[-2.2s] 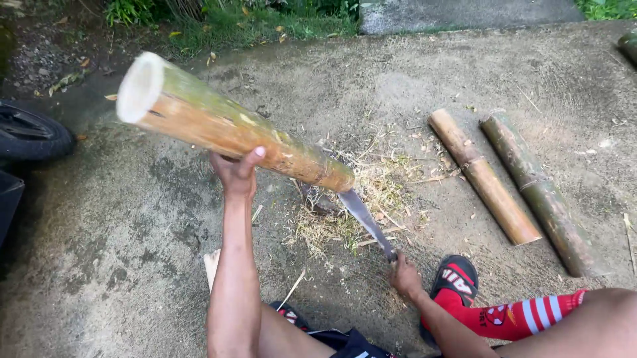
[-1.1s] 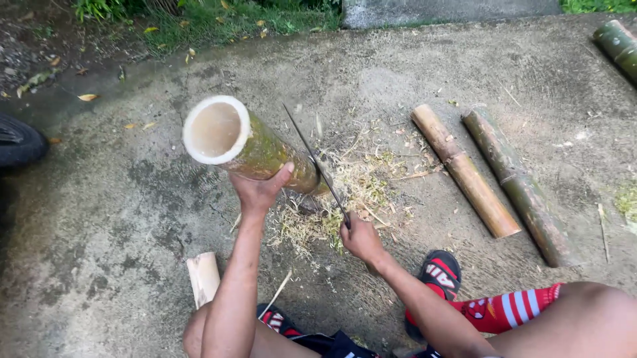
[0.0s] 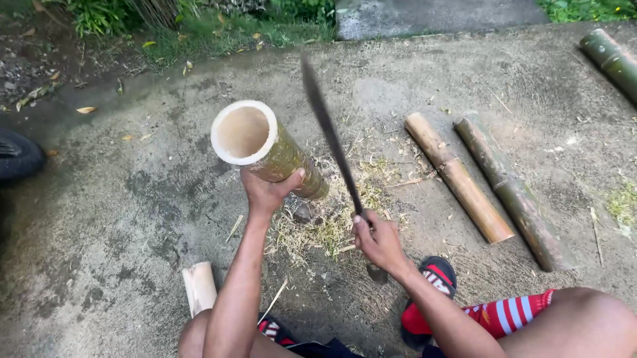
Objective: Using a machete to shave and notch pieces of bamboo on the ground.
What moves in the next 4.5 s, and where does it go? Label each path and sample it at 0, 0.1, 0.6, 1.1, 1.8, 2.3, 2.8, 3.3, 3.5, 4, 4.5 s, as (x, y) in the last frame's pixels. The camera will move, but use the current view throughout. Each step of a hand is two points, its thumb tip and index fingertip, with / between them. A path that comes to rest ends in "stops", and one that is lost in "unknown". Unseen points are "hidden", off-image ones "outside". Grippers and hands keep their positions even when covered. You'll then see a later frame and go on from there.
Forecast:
green hollow bamboo tube: (277, 153) (276, 155) (274, 159) (283, 160) (287, 152) (284, 159) (266, 155) (261, 163) (265, 161) (274, 168) (275, 171)
machete: (344, 169) (371, 144) (338, 199) (336, 196) (401, 141) (334, 201) (375, 149) (334, 199) (347, 151) (335, 190) (329, 191)
left hand: (299, 173)/(272, 143) (300, 173)/(274, 144) (299, 174)/(274, 146) (305, 174)/(277, 144) (311, 179)/(284, 138) (309, 177)/(281, 144) (287, 169)/(254, 139) (284, 171)/(250, 145) (288, 174)/(254, 146) (298, 184)/(272, 157) (300, 189)/(272, 160)
right hand: (358, 220)/(353, 222) (365, 217)/(359, 216) (349, 229)/(346, 237) (351, 232)/(352, 233) (377, 216)/(370, 217) (346, 235)/(348, 236) (357, 221)/(351, 222) (342, 232)/(339, 238) (352, 217)/(348, 220) (345, 225)/(345, 225) (349, 233)/(349, 232)

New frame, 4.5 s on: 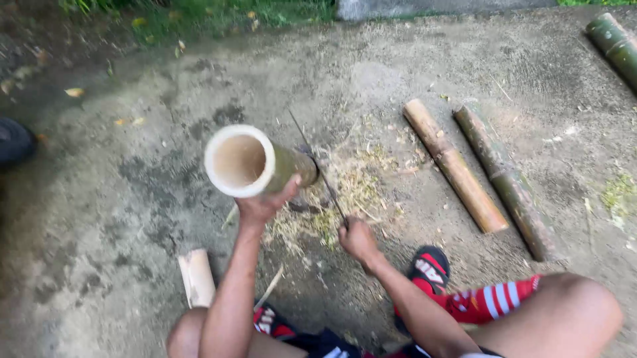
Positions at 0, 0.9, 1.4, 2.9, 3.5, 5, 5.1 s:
green hollow bamboo tube: (271, 166) (276, 147) (274, 147) (280, 160) (269, 167) (282, 197) (287, 199)
machete: (326, 185) (332, 184) (339, 190) (342, 192) (334, 170) (341, 209) (342, 204)
left hand: (296, 184)/(268, 156) (302, 164)/(268, 134) (301, 160)/(266, 135) (306, 180)/(279, 150) (290, 175)/(256, 146) (308, 211)/(281, 174) (309, 210)/(279, 172)
right hand: (347, 227)/(347, 226) (346, 227)/(343, 231) (347, 216)/(345, 215) (347, 211)/(344, 212) (347, 218)/(343, 217) (351, 237)/(352, 245) (350, 237)/(352, 246)

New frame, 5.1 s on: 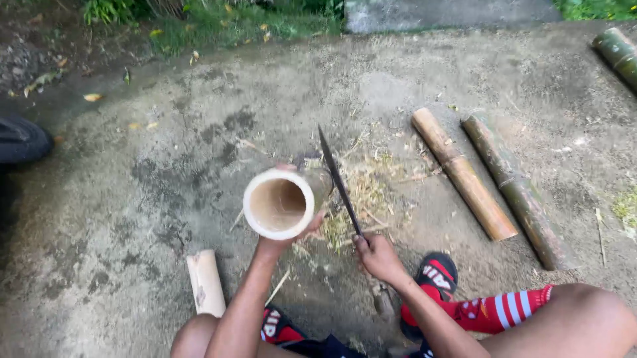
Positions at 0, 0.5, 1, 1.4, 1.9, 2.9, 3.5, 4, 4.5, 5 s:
green hollow bamboo tube: (295, 197) (268, 154) (276, 169) (272, 169) (256, 180) (255, 185) (253, 180) (243, 178) (252, 187) (241, 180)
machete: (347, 204) (370, 148) (340, 197) (350, 182) (332, 170) (331, 185) (328, 169) (355, 184) (328, 181) (339, 186)
left hand: (316, 207)/(288, 170) (290, 164)/(258, 141) (300, 179)/(274, 153) (295, 179)/(268, 155) (277, 194)/(259, 178) (283, 188)/(261, 172) (281, 189)/(260, 173) (261, 191)/(235, 173) (274, 207)/(259, 190) (232, 201)/(202, 170)
right hand: (355, 237)/(356, 246) (361, 212)/(356, 215) (351, 222)/(354, 227) (350, 216)/(348, 218) (352, 216)/(346, 206) (344, 210)/(345, 213) (344, 208)/(343, 211) (360, 218)/(361, 222) (347, 213)/(348, 214) (353, 219)/(349, 221)

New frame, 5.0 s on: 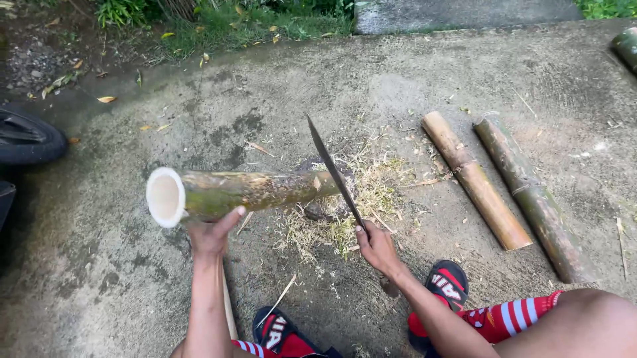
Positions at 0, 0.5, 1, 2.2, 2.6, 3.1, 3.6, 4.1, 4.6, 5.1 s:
green hollow bamboo tube: (249, 191) (242, 187) (259, 186) (340, 171) (285, 164) (260, 195) (268, 201) (269, 200) (259, 202) (263, 197)
machete: (346, 196) (350, 203) (350, 199) (369, 138) (343, 164) (286, 196) (299, 193) (278, 192) (311, 194) (278, 192)
left hand: (240, 212)/(210, 181) (232, 203)/(195, 176) (298, 196)/(277, 179) (336, 197)/(304, 151) (292, 178)/(241, 133) (263, 217)/(234, 188) (274, 223)/(247, 184) (276, 223)/(249, 186) (265, 226)/(238, 192) (266, 230)/(222, 185)
right hand: (360, 230)/(356, 231) (358, 236)/(355, 236) (345, 246)/(359, 209) (354, 162)/(348, 160) (349, 192)/(352, 157) (329, 243)/(324, 219) (336, 237)/(332, 219) (331, 237)/(324, 218) (344, 233)/(341, 225) (327, 242)/(323, 218)

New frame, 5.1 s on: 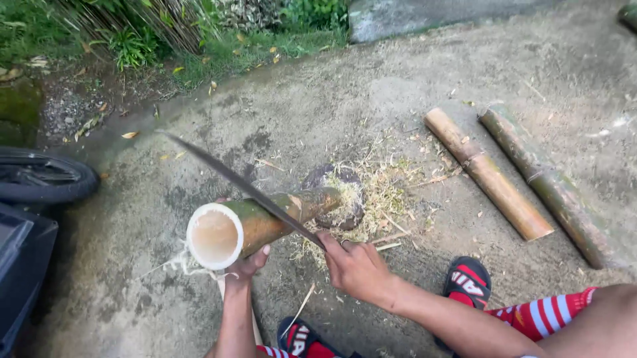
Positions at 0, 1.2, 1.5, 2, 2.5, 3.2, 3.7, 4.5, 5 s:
green hollow bamboo tube: (264, 219) (266, 233) (264, 237) (259, 221) (262, 227) (261, 226) (260, 228) (260, 222) (258, 219)
machete: (279, 213) (296, 217) (312, 221) (291, 218) (315, 213) (282, 225) (292, 220) (320, 217) (298, 216)
left hand: (269, 250)/(225, 213) (265, 258)/(223, 213) (260, 267)/(218, 220) (260, 261)/(218, 219) (260, 256)/(219, 215) (262, 258)/(224, 218) (260, 255)/(224, 216) (259, 254)/(226, 218) (258, 248)/(229, 221)
right hand: (331, 256)/(324, 233) (338, 252)/(331, 236) (347, 251)/(342, 241) (337, 261)/(330, 243) (345, 248)/(339, 237) (334, 258)/(324, 243) (336, 251)/(327, 237) (347, 250)/(339, 245) (336, 256)/(327, 242)

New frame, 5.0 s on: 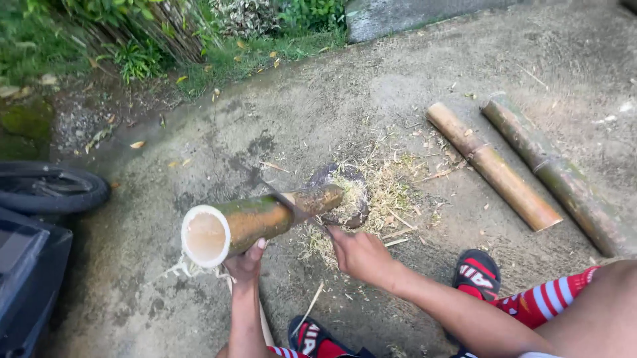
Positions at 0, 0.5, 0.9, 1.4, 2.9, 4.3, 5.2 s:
green hollow bamboo tube: (262, 217) (262, 216) (259, 221) (259, 224) (257, 219) (263, 211) (271, 226)
machete: (301, 213) (298, 212) (292, 218) (287, 221) (312, 212) (298, 213) (300, 223)
left hand: (262, 245)/(234, 220) (260, 242)/(233, 217) (261, 244)/(232, 219) (258, 246)/(227, 221) (257, 242)/(220, 219) (266, 244)/(240, 214) (267, 256)/(222, 214)

